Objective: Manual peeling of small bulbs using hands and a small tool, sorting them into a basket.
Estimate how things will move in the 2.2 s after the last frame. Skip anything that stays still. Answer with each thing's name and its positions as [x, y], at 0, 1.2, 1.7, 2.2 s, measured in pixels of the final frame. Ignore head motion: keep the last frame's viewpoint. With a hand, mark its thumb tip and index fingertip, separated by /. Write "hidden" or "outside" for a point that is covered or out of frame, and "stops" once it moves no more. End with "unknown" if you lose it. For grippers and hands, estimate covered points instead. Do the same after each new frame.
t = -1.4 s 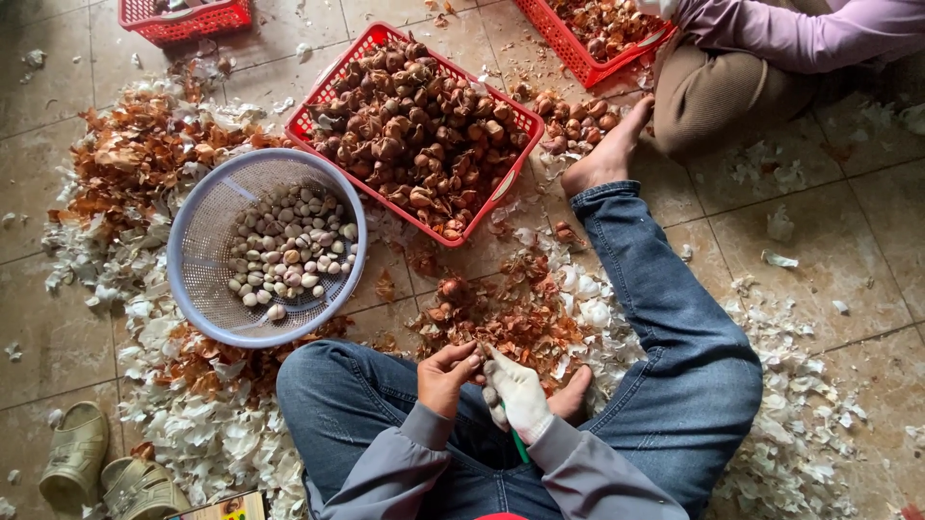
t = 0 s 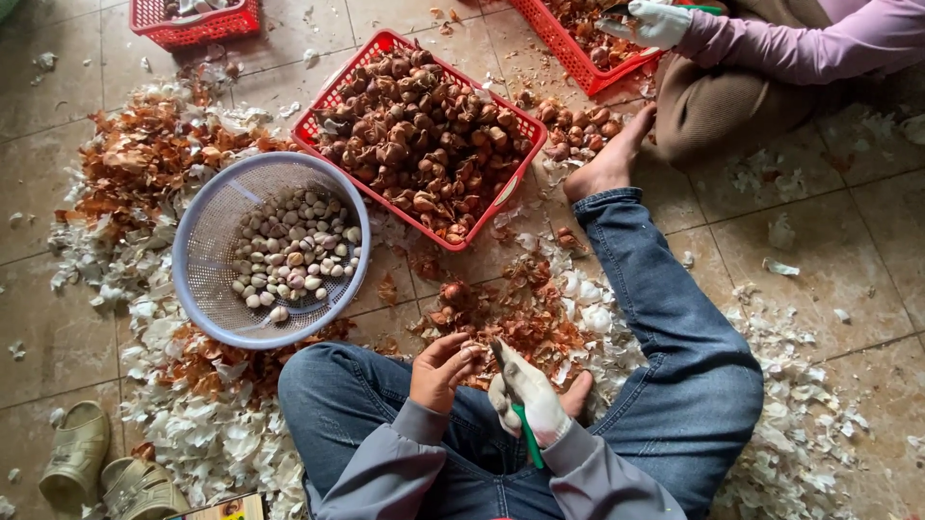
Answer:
right hand: [658, 112]/[618, 126] [653, 110]/[608, 133] [653, 110]/[624, 128] [654, 114]/[638, 128]

